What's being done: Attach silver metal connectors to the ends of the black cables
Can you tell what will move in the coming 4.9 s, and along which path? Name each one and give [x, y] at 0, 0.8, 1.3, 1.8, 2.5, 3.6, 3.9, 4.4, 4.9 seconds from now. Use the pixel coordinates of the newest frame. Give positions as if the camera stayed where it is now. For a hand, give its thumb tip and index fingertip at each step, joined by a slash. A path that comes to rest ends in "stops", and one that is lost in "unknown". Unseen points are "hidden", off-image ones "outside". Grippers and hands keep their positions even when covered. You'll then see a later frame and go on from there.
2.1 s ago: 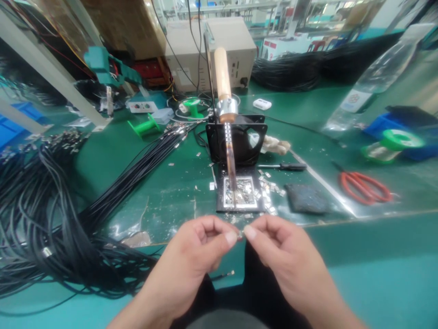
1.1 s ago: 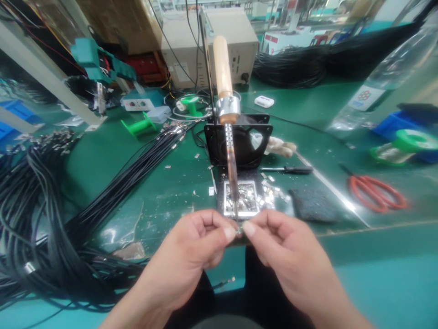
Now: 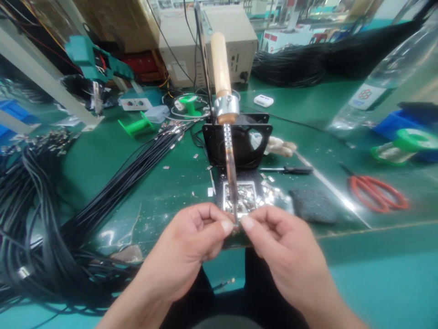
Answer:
black cable with silver connector: [236, 225] [237, 225] [237, 227] [238, 231] [242, 275] [240, 281] [240, 283] stops
left hand: [239, 220]/[228, 232] [239, 219]/[228, 231] [238, 220]/[227, 233] [240, 227]/[229, 240] [245, 285]/[240, 274] [220, 293]/[246, 295] [228, 298]/[244, 300] [227, 289]/[234, 306] [232, 294]/[244, 306]
right hand: [242, 216]/[248, 237] [243, 216]/[248, 237] [243, 217]/[250, 238] [244, 222]/[248, 244] [253, 265]/[257, 285] [250, 269]/[255, 290] [249, 271]/[259, 295] [246, 273]/[257, 303] [245, 272]/[259, 301]

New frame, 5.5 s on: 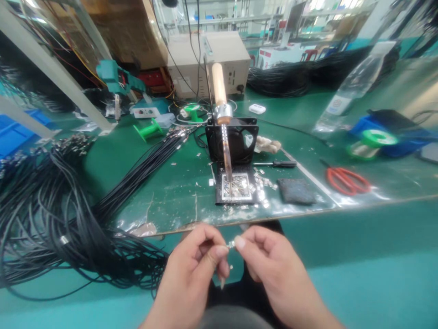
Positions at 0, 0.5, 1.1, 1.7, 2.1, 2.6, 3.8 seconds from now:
black cable with silver connector: [231, 245] [231, 257] [235, 266] [233, 256] [234, 255] [238, 259] [226, 262]
left hand: [225, 241]/[223, 257] [226, 253]/[227, 269] [227, 264]/[230, 285] [232, 257]/[237, 261] [228, 260]/[236, 269] [234, 265]/[237, 269] [225, 272]/[225, 276]
right hand: [232, 235]/[246, 259] [238, 254]/[228, 258] [241, 268]/[243, 282] [246, 264]/[237, 262] [238, 258]/[234, 264] unknown

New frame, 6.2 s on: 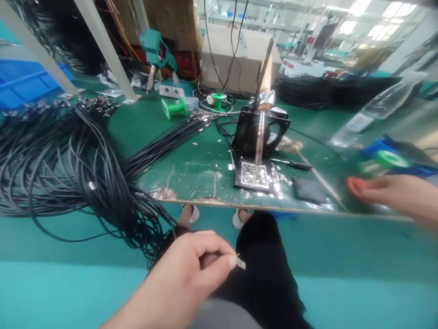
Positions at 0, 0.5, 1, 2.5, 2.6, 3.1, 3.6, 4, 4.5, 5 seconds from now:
black cable with silver connector: [239, 262] [235, 262] [237, 257] [227, 227] [231, 231] [239, 257] stops
orange-handled scissors: hidden hidden [263, 284] [259, 268] [260, 267] [272, 290] [270, 294] [269, 295] [271, 296] [272, 294]
left hand: [236, 258]/[236, 275] [232, 263]/[233, 276] [234, 256]/[237, 268] [225, 231]/[222, 233] [228, 233]/[226, 236] [236, 252]/[234, 264] [237, 254]/[234, 266] [236, 258]/[236, 269] stops

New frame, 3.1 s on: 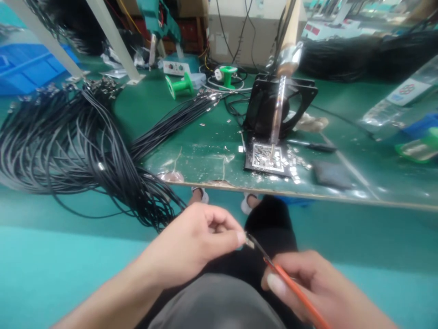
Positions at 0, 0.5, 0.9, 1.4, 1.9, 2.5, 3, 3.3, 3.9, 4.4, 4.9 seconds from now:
black cable with silver connector: [247, 240] [248, 242] [246, 242] [248, 243] [249, 243] [248, 241] [248, 242] [249, 241] [255, 230] [263, 230] [265, 224]
orange-handled scissors: [285, 277] [284, 280] [283, 281] [286, 282] [287, 279] [284, 277] [283, 277] [283, 277] [384, 177] [376, 172] [398, 171]
left hand: [244, 235]/[242, 246] [245, 237]/[242, 248] [244, 241]/[243, 251] [244, 239]/[244, 250] [245, 239]/[246, 249] [247, 237]/[243, 248] [247, 236]/[242, 248] [247, 234]/[244, 245] [258, 228]/[250, 238] [261, 233]/[257, 240] [264, 221]/[257, 233]
right hand: [257, 281]/[289, 305] [258, 278]/[294, 306] [257, 281]/[296, 302] [258, 285]/[297, 296] [260, 279]/[295, 291] [260, 278]/[291, 293] [259, 277]/[290, 292] [257, 275]/[290, 291] [380, 177]/[376, 191] [385, 165]/[385, 177] [301, 226]/[291, 237]

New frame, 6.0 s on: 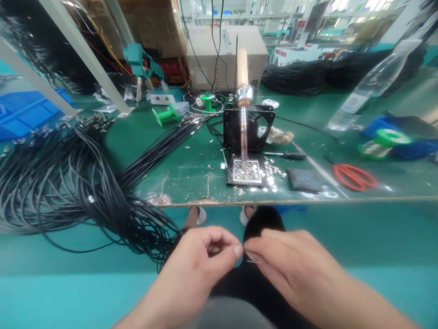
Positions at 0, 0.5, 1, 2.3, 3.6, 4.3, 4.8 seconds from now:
black cable with silver connector: [243, 249] [242, 249] [240, 237] [241, 237] [240, 232] stops
left hand: [242, 249]/[243, 258] [241, 247]/[237, 259] [241, 236]/[237, 245] [240, 235]/[237, 245] [239, 231]/[235, 237] stops
right hand: [259, 251]/[247, 258] [269, 266]/[257, 276] [245, 235]/[242, 250] [245, 234]/[244, 250] [242, 229]/[244, 247] stops

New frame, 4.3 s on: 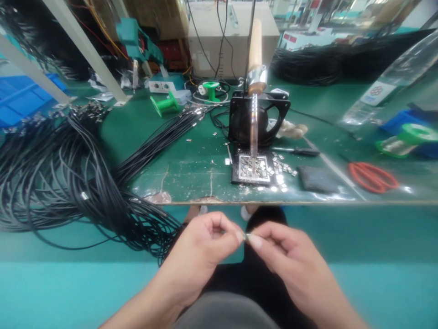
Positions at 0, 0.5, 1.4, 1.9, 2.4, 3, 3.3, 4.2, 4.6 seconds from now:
black cable with silver connector: [246, 236] [246, 236] [254, 220] [256, 199] [251, 190] [251, 189] stops
thin solder wire: hidden hidden hidden hidden [273, 202] [256, 194] [255, 194] [255, 192] [254, 189]
left hand: [245, 233]/[239, 240] [245, 234]/[238, 242] [249, 217]/[242, 228] [254, 195]/[247, 206] [252, 186]/[245, 195] [249, 186]/[244, 196] [249, 187]/[246, 195] [250, 183]/[244, 193] [250, 183]/[244, 192]

